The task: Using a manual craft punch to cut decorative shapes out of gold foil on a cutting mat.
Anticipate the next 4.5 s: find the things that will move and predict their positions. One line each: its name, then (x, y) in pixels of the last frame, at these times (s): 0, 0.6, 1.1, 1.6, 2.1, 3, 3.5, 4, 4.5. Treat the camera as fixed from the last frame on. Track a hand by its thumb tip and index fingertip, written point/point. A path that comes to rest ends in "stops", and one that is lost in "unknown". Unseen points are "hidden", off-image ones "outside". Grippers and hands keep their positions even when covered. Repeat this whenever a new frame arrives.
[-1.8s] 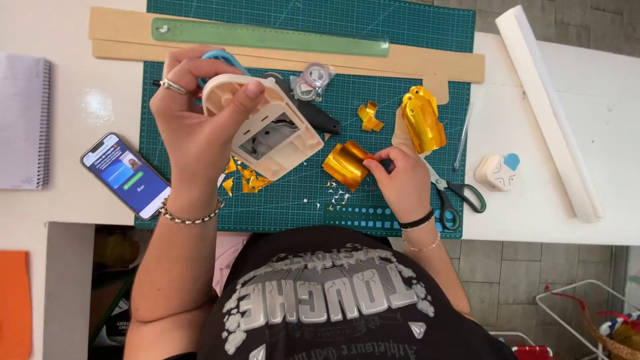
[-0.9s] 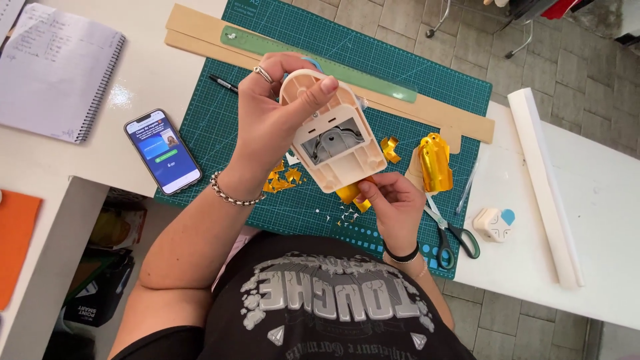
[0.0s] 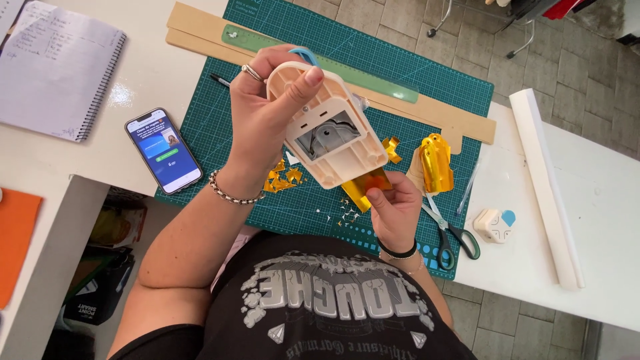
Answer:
cream craft punch with blue lever: (326, 124) (330, 125) (336, 132) (337, 137) stops
gold foil piece: (370, 184) (370, 180) (367, 188) (342, 151) stops
left hand: (316, 75)/(305, 74) (317, 76)/(308, 77) (330, 90)/(317, 93) (354, 99)/(331, 94) (357, 94)/(337, 92) (357, 98)/(338, 92) (357, 99)/(338, 92) stops
right hand: (372, 193)/(377, 175) (377, 182)/(378, 165) (372, 184)/(376, 169) (359, 184)/(362, 156) (356, 190)/(358, 160) (353, 192)/(357, 163) (354, 194)/(358, 165) stops

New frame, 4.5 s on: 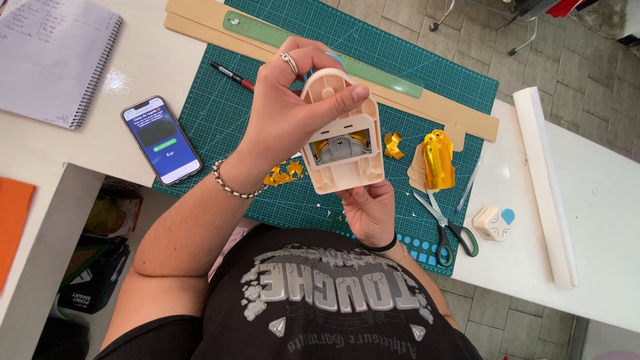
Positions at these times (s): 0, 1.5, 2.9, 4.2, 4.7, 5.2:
cream craft punch with blue lever: (342, 130) (344, 116) (356, 118) (353, 131) stops
gold foil piece: (344, 144) hidden (439, 161) stops
gold foil piece: (356, 190) (356, 190) (372, 184) (355, 142) stops
left hand: (363, 91)/(343, 82) (351, 102)/(352, 50) (355, 80)/(351, 65) (363, 92)/(357, 79) (366, 94)/(361, 83) (367, 95)/(360, 83)
right hand: (356, 189)/(358, 163) (359, 165)/(370, 163) (372, 188)/(369, 186) (363, 187)/(368, 155) stops

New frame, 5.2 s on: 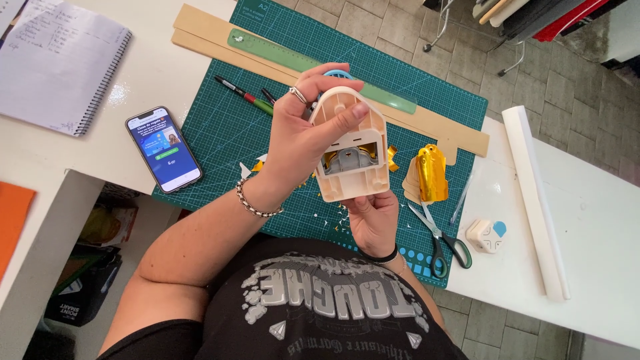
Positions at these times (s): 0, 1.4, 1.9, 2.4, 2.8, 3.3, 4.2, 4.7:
cream craft punch with blue lever: (350, 143) (351, 141) (350, 140) (350, 139) (338, 142) (330, 137) (325, 152) (309, 171)
gold foil piece: (351, 155) (350, 154) (350, 153) (350, 153) (348, 151) hidden hidden (429, 171)
left hand: (364, 108)/(357, 97) (367, 107)/(356, 81) (367, 105)/(356, 81) (368, 105)/(354, 81) (341, 66)/(344, 78) (302, 52)/(327, 93) (316, 70)/(342, 104) (336, 117)/(339, 123)
right hand: (358, 198)/(363, 170) (356, 195)/(360, 171) (355, 194)/(358, 172) (355, 194)/(359, 172) (352, 190)/(357, 170) (346, 179)/(353, 170) (359, 192)/(365, 186) (421, 181)/(447, 188)

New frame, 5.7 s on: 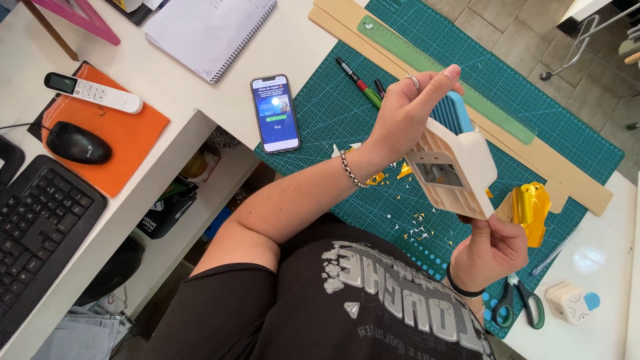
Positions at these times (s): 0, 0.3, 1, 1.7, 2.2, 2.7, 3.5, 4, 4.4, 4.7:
cream craft punch with blue lever: (452, 160) (456, 162) (451, 165) (485, 156) stops
gold foil piece: (468, 218) (469, 221) (462, 193) (457, 170) (461, 170) (456, 174) stops
left hand: (454, 72)/(459, 104) (457, 74)/(465, 104) (500, 86)/(464, 105) (502, 101)/(499, 111) (494, 103)/(495, 110) (502, 110)/(498, 117) stops
right hand: (482, 219)/(490, 222) (478, 218)/(479, 216) (438, 209)/(455, 190) (443, 210)/(446, 194) (445, 211)/(455, 191) (439, 218)/(453, 188) (437, 217)/(448, 190) stops

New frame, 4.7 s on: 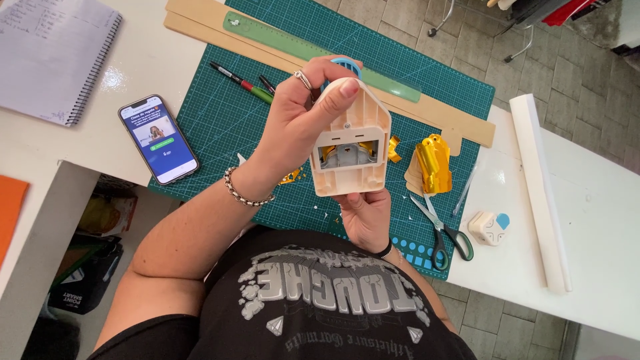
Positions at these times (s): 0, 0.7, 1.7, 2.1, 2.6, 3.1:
cream craft punch with blue lever: (350, 138) (321, 142) (319, 134) (316, 137) (327, 176) (255, 196)
gold foil piece: (350, 152) (340, 143) (330, 149) (326, 151) (341, 191) (395, 184)
left hand: (349, 88)/(354, 94) (342, 67)/(342, 91) (315, 44)/(312, 88) (326, 57)/(303, 89) (309, 163)/(304, 143) (239, 206)/(224, 191)
right hand: (351, 195)/(354, 165) (346, 182)/(349, 164) (336, 175)/(344, 159) (338, 179)/(347, 162) (368, 198)/(374, 194) (407, 185)/(408, 182)

